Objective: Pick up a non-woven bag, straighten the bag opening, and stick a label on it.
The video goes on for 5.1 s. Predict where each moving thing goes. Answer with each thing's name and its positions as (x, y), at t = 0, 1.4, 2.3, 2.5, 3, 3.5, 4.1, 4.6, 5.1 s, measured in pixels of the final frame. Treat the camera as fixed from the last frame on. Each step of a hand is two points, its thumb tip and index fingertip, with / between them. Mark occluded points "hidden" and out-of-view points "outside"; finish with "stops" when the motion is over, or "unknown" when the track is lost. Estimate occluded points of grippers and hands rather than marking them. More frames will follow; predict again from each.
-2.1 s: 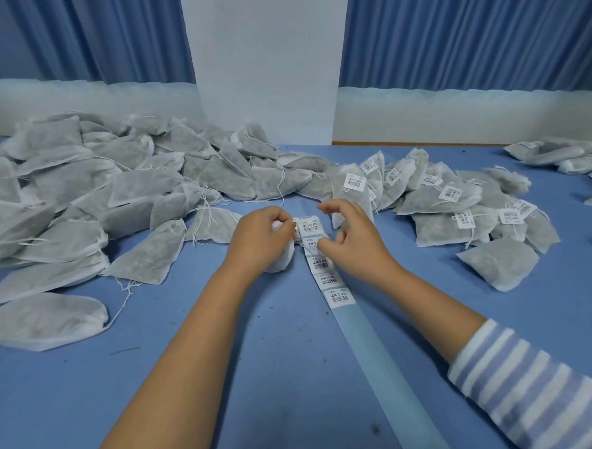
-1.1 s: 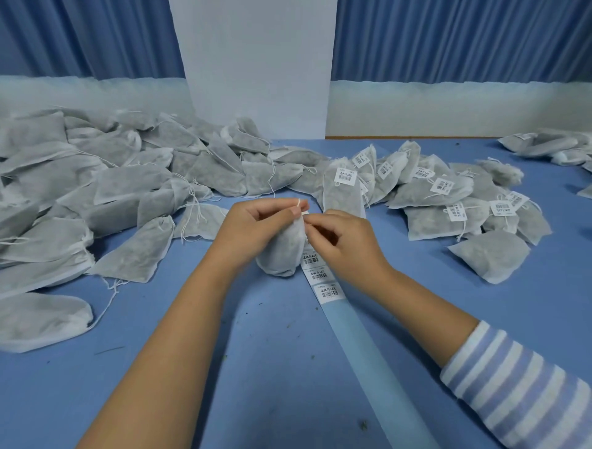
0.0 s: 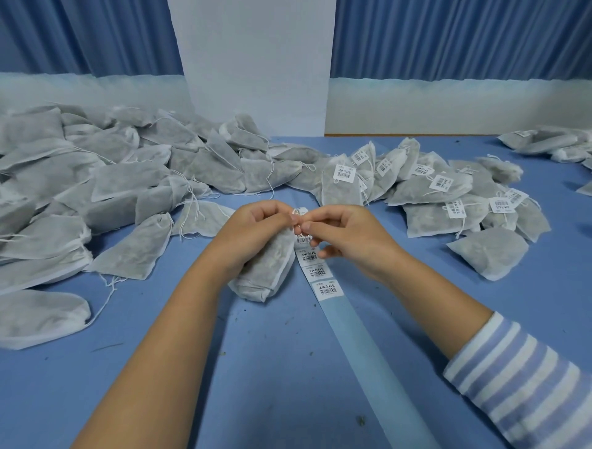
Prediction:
white non-woven drawstring bag: (265, 268) (268, 272) (268, 268) (267, 266) (268, 266) (270, 274) (272, 273) (281, 283) (273, 280)
left hand: (297, 218)/(301, 223) (300, 225)/(302, 234) (301, 221)/(308, 231) (295, 218)/(300, 226) (294, 217)/(302, 227) (311, 234)/(307, 240) (307, 231)/(313, 242) (321, 242)/(327, 251) (315, 225)/(326, 239)
right hand: (300, 226)/(296, 223) (306, 228)/(305, 234) (305, 221)/(301, 221) (306, 225)/(305, 220) (300, 226)/(302, 225) (309, 216)/(308, 220) (326, 198)/(326, 201) (327, 200)/(327, 203) (331, 196)/(332, 200)

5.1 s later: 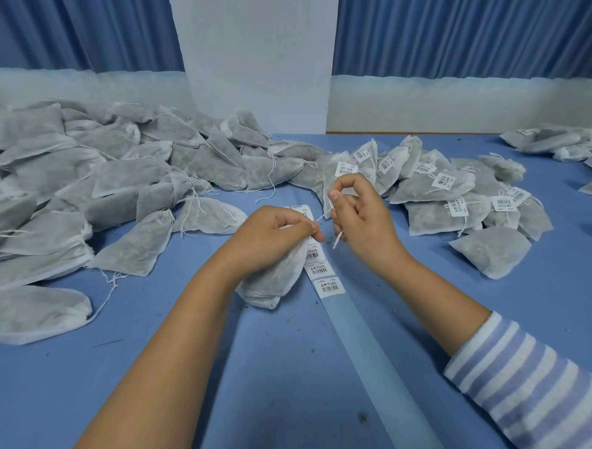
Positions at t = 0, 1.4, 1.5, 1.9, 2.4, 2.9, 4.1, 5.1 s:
white non-woven drawstring bag: (275, 277) (285, 232) (286, 233) (288, 227) (280, 255) (272, 251) (280, 240) (278, 236)
label roll with blue backing strip: (348, 325) (348, 325) (348, 325) (348, 325) (346, 323) (344, 321) (336, 313) (334, 315)
white barcode label: (328, 287) (328, 287) (328, 287) (328, 287) (320, 285) (318, 279) (308, 244) (304, 243)
left hand: (317, 222)/(328, 236) (275, 189)/(277, 200) (278, 189)/(278, 199) (294, 209)/(293, 220) (290, 238)/(289, 257) (283, 229)/(280, 242) (279, 221)/(292, 221) (281, 218)/(296, 218)
right hand: (334, 193)/(335, 198) (295, 221)/(291, 221) (295, 222)/(292, 223) (308, 216)/(304, 214) (317, 286)/(307, 272) (316, 279)/(316, 255) (306, 253)/(302, 235) (309, 248)/(300, 237)

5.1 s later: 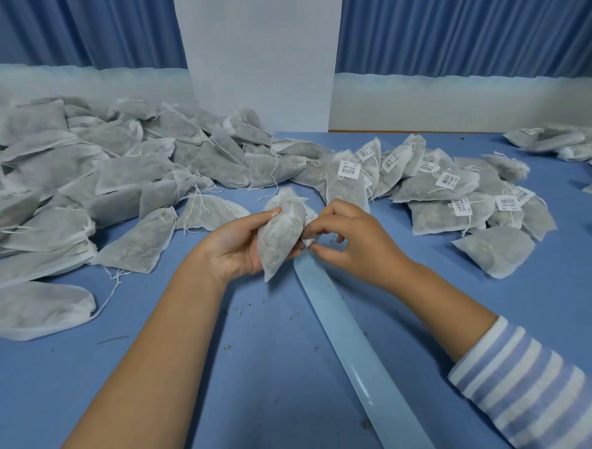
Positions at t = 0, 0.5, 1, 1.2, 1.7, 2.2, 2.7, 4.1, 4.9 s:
white non-woven drawstring bag: (281, 234) (278, 236) (274, 238) (288, 250) (284, 247) (286, 258) (287, 256) (302, 224) (350, 196)
label roll with blue backing strip: (338, 313) (335, 314) (349, 323) stops
white barcode label: (308, 241) (307, 246) (329, 201) (329, 162) (315, 204) (309, 240) (301, 236) (300, 201) (359, 185)
left hand: (284, 216)/(299, 216) (277, 219)/(288, 220) (285, 213)/(281, 226) (310, 230)/(302, 244) (296, 235)/(283, 246) (306, 246)/(294, 252) (307, 217)/(294, 244) (285, 186)/(285, 227) (240, 217)/(247, 222)
right hand: (312, 246)/(303, 236) (316, 244)/(312, 242) (330, 208)/(327, 183) (314, 217)/(325, 166) (324, 204)/(324, 204) (310, 232)/(312, 230) (302, 241)/(302, 205) (317, 222)/(334, 209) (342, 220)/(352, 204)

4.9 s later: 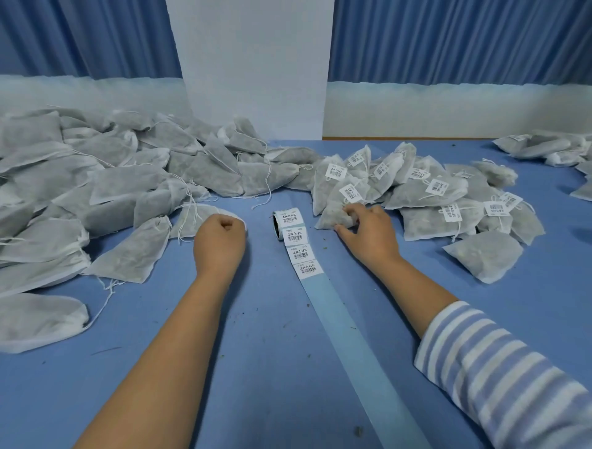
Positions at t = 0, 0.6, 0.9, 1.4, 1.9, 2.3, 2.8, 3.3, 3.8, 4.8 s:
white non-woven drawstring bag: (195, 218) (220, 217) (260, 219) (280, 239) (270, 236) (261, 242) (279, 263) (264, 271) (253, 255) (260, 262)
left hand: (234, 226)/(241, 230) (222, 225)/(218, 226) (252, 217)/(254, 227) (273, 224)/(279, 230) (264, 212)/(272, 214) (257, 216)/(266, 215) (312, 231)/(313, 219) (301, 252)/(311, 250) (281, 211)/(294, 205) (295, 216)/(305, 225)
right hand: (335, 227)/(345, 211) (325, 225)/(335, 228) (308, 231)/(312, 230) (288, 232)/(285, 222) (307, 216)/(303, 214) (298, 230)/(300, 237) (303, 222)/(301, 230) (312, 216)/(314, 220) (303, 226)/(298, 226) (304, 226)/(300, 220)

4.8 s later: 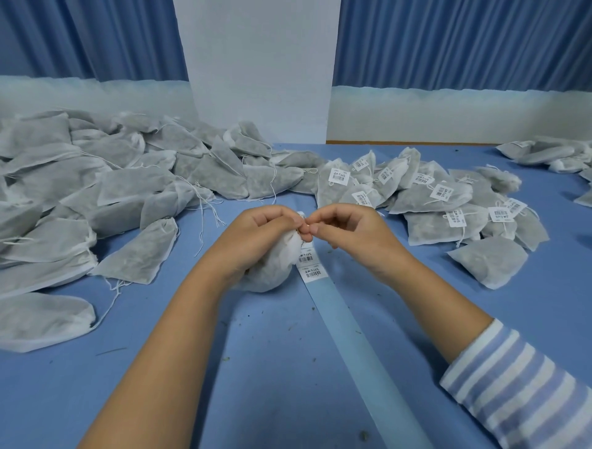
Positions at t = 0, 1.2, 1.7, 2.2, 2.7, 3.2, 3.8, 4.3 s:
white non-woven drawstring bag: (274, 265) (271, 271) (271, 275) (270, 275) (267, 274) (268, 274) (266, 281) (271, 280)
left hand: (302, 219)/(312, 229) (304, 230)/(306, 235) (302, 230)/(309, 245) (298, 226)/(307, 241) (304, 228)/(311, 237) (303, 225)/(307, 241) (311, 243)/(304, 251) (315, 239)/(317, 248)
right hand: (311, 229)/(306, 224) (310, 235)/(303, 241) (313, 234)/(308, 227) (302, 241)/(306, 234) (314, 235)/(307, 231) (303, 237)/(306, 234) (314, 220)/(314, 223) (334, 202)/(331, 208)

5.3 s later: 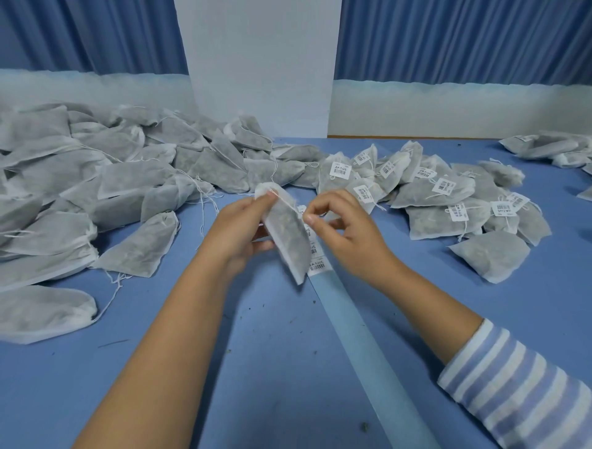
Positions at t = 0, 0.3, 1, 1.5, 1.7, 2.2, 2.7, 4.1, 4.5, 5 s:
white non-woven drawstring bag: (286, 231) (289, 224) (273, 232) (288, 243) (294, 239) (281, 235) (286, 234) (292, 240) stops
label roll with blue backing strip: (350, 327) (350, 327) (350, 327) (355, 320) (349, 319) (347, 317) (347, 317) (361, 326) stops
left hand: (275, 194)/(281, 204) (270, 194)/(283, 198) (278, 219)/(275, 224) (293, 230)/(296, 234) (293, 226)/(304, 230) (279, 227)/(296, 227) (279, 226)/(298, 225) (287, 226)/(306, 223) (285, 221)/(305, 221) (280, 222)/(298, 220)
right hand: (307, 217)/(306, 218) (304, 222)/(301, 222) (321, 246)/(332, 243) (317, 243)/(327, 230) (317, 236)/(317, 230) (313, 238)/(309, 222) (316, 230)/(309, 216) (316, 235)/(309, 224) (318, 235)/(310, 225) (319, 225)/(320, 221)

